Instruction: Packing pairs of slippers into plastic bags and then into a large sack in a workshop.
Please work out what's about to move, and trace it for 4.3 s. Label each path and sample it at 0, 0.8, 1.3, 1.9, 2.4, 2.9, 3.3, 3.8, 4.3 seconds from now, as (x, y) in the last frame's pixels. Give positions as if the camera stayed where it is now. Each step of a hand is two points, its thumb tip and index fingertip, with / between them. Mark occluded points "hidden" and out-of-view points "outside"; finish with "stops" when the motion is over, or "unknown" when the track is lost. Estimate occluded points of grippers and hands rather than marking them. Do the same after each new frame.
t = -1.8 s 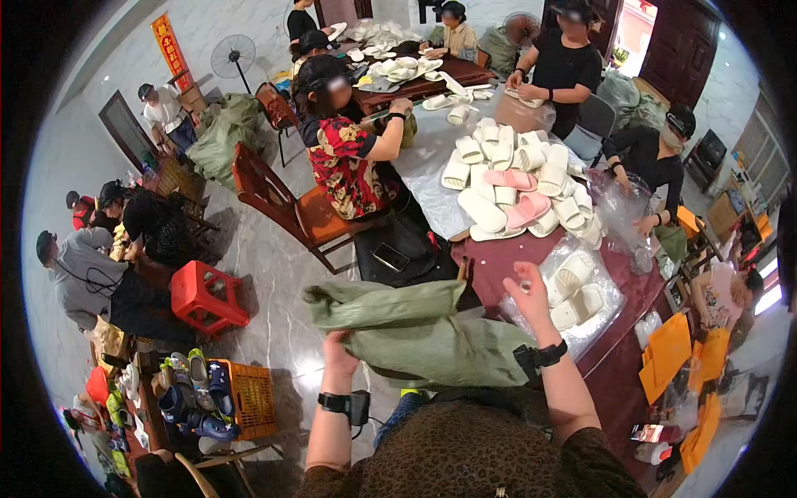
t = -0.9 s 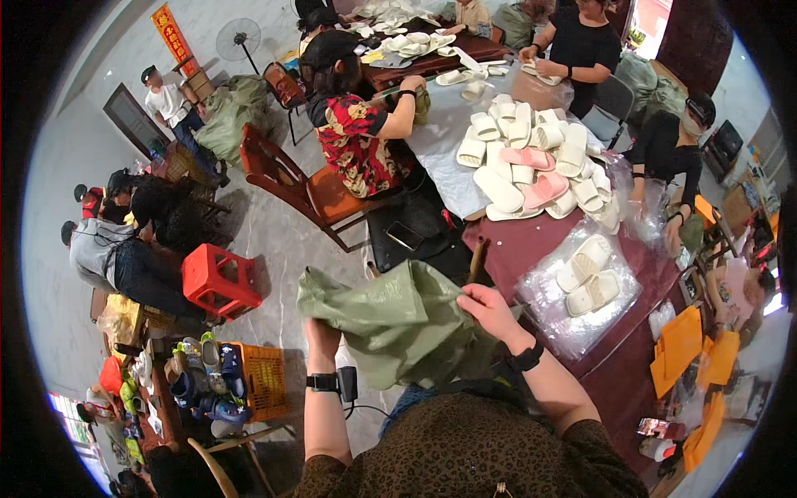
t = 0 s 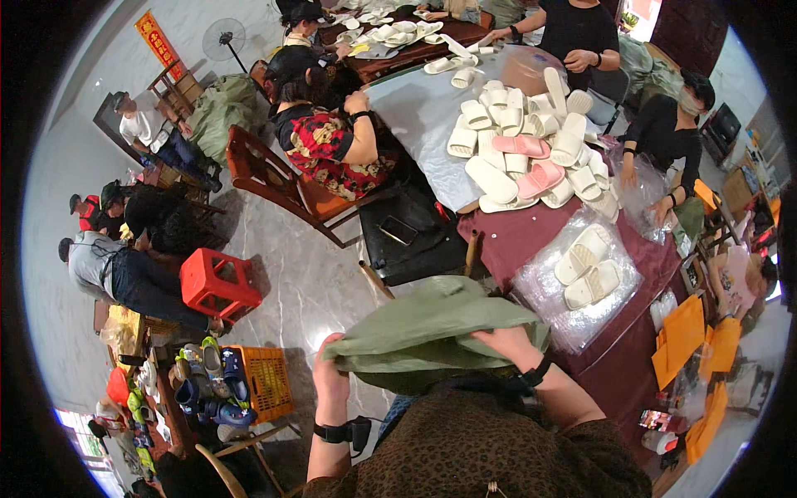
green woven sack: (430, 334) (410, 291) (399, 271) (430, 294) (426, 311) (393, 303) (417, 284) (407, 259) (409, 280)
left hand: (332, 343)/(339, 335) (310, 291)/(321, 284) (331, 263)/(335, 260) (360, 270)/(360, 256) (423, 309)/(436, 309) (294, 300)/(299, 300) (308, 258)/(309, 264) (300, 269)/(303, 274) (314, 307)/(315, 310)
right hand: (473, 332)/(483, 307) (502, 296)/(513, 265) (417, 315)/(404, 284) (500, 287)/(496, 280) (481, 295)/(459, 281) (491, 320)/(497, 307) (506, 253)/(509, 248) (467, 221)/(474, 221) (466, 236)/(471, 241)

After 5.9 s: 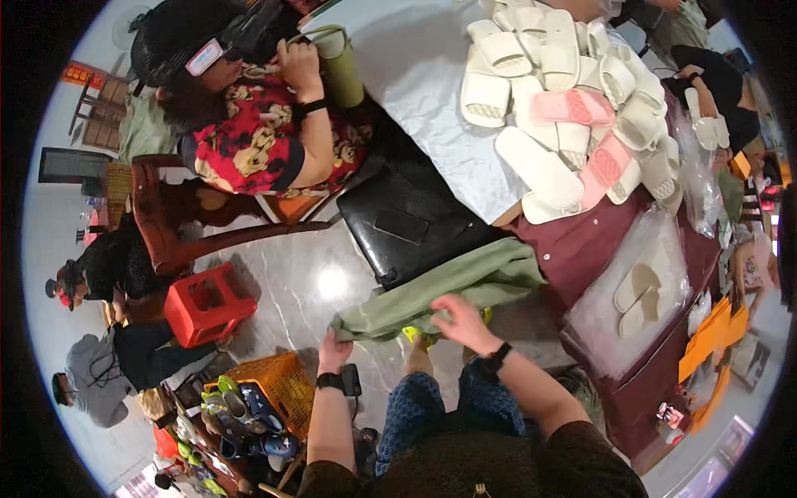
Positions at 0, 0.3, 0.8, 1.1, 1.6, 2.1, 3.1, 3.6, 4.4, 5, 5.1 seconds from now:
green woven sack: (438, 293) (437, 310) (443, 316) (440, 320) (445, 321) (453, 318) (476, 303) (482, 308) (491, 304) (456, 290) (456, 290)
left hand: (345, 326)/(349, 322) (322, 289)/(328, 291) (344, 290)/(338, 290) (348, 291)/(336, 282) (408, 321)/(402, 307) (404, 314)/(406, 313) (392, 317)/(398, 309) (389, 319)/(396, 312) (397, 314)/(391, 297) (357, 321)/(359, 316) (358, 323)/(357, 320)
right hand: (451, 309)/(453, 298) (435, 376)/(433, 363) (423, 304)/(427, 303) (414, 314)/(414, 308) (402, 188)/(407, 146) (405, 176)/(397, 168) (386, 344)/(378, 337) (408, 347)/(395, 331) (422, 351)/(417, 329) (488, 406)/(495, 396) (487, 412)/(492, 404)

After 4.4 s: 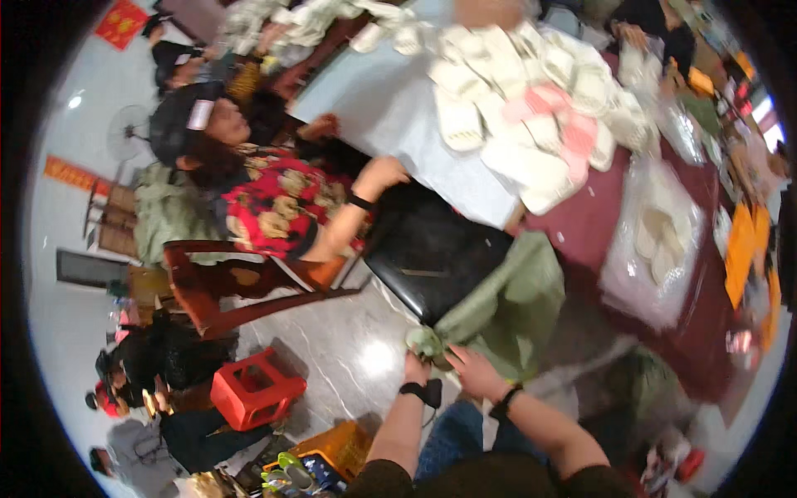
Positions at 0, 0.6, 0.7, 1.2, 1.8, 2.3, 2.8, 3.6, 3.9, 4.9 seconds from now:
green woven sack: (508, 309) (532, 291) stops
chair with black seat and red back: hidden (598, 474) (598, 474) (598, 474) (598, 474) (597, 486) (592, 489) (561, 473) (554, 483) hidden
left hand: (425, 356)/(414, 344) (389, 374)/(389, 370) (390, 375)/(389, 374) (437, 403)/(432, 401) (442, 389)/(434, 384) (418, 419)/(415, 411) (408, 420)/(402, 414) (542, 320)/(536, 308) (547, 312)/(540, 304) (541, 396)/(506, 398)
right hand: (460, 373)/(447, 353) (547, 404)/(551, 393) (549, 412)/(551, 403) (588, 445)/(589, 440) outside outside outside outside outside (621, 408)/(622, 401)

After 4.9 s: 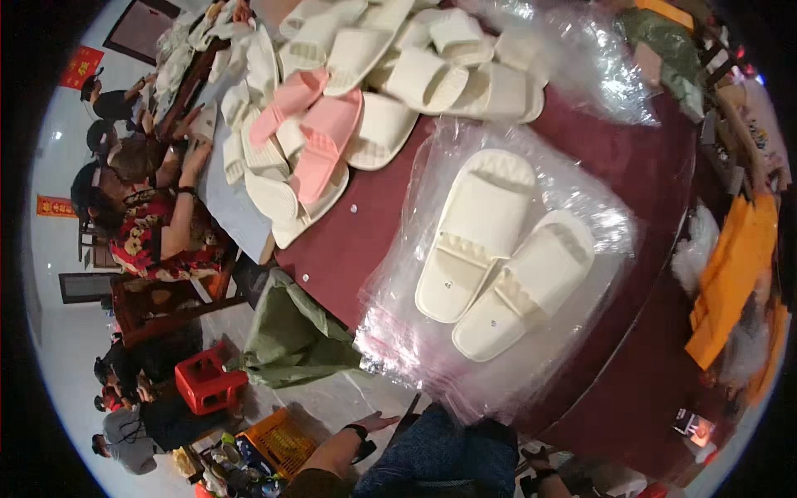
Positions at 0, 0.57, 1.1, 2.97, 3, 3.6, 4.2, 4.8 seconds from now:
pair of white slippers: (501, 255) (501, 255) (501, 255) (501, 255) (501, 255) (513, 290) (520, 263) (567, 353)
left hand: (400, 421)/(378, 409) (402, 440)/(399, 439) (411, 349)/(408, 346) (441, 320)/(455, 277) (440, 321)/(455, 278) (445, 340)/(457, 312) (459, 342)/(473, 320) (462, 319)/(459, 281)
right hand: (519, 458)/(532, 446) (530, 437)/(542, 422) (544, 382)/(557, 362) (529, 325)/(578, 291) (527, 324)/(578, 288) (559, 310)/(591, 287) (504, 254)/(531, 263) (586, 349)/(585, 353)

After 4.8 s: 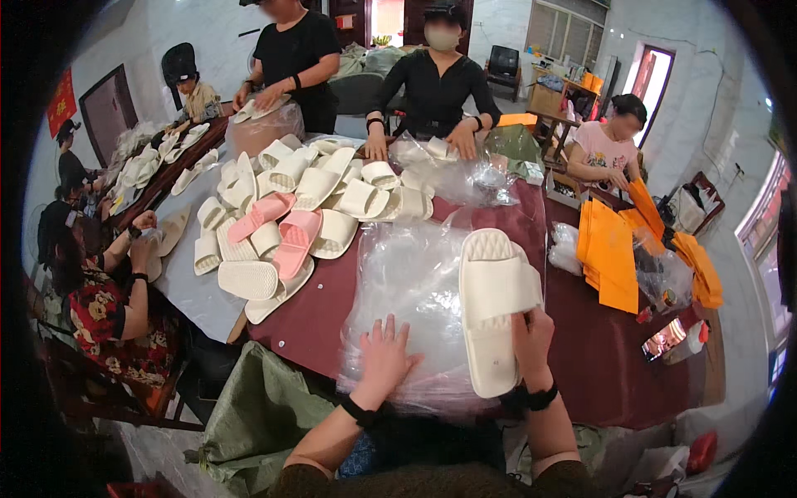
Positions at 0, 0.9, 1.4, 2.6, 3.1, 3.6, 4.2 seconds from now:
pair of white slippers: (501, 309) (500, 330) (477, 404) (446, 309) (445, 314) stops
clear plastic bag: (417, 311) (424, 310) (439, 300) (437, 315) (440, 319) (435, 322) (435, 316)
left hand: (418, 355)/(407, 321) (413, 373)/(421, 347) (432, 338)/(434, 328) (422, 391)/(433, 367) (412, 372)/(381, 329) (360, 386)/(381, 362) (382, 359)/(380, 358)
right hand: (513, 307)/(517, 317) (516, 327)/(519, 335) (499, 410)/(494, 394) (428, 356)/(436, 338) (516, 342)/(525, 327) (522, 387)/(501, 373) (506, 349)/(505, 352)

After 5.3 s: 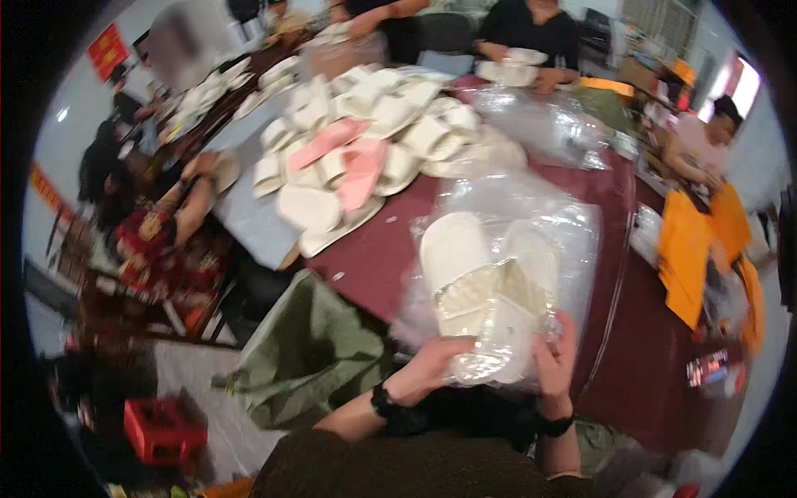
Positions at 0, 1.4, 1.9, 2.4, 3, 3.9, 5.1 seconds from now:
green woven sack: (309, 355) (309, 355) (309, 355) (309, 355) (305, 347) (334, 353) (334, 353)
pair of white slippers: (488, 293) (307, 376) hidden hidden hidden hidden hidden
clear plastic bag: (488, 303) (308, 379) hidden hidden hidden hidden hidden
white slipper: hidden hidden hidden hidden hidden (335, 162) (463, 294)
white slipper: hidden hidden hidden hidden hidden (299, 183) (493, 243)
left hand: (477, 371)/(488, 342) (310, 403)/(319, 409) (380, 392)/(366, 362) (284, 378)/(278, 355) (403, 392)/(378, 379) (289, 202)/(298, 177) (487, 219)/(492, 203)
right hand: (534, 338)/(552, 309) (500, 349)/(515, 322) (500, 349)/(516, 323) (497, 349)/(513, 322) (495, 348)/(511, 322) (491, 345)/(509, 318) (482, 358)/(502, 313)

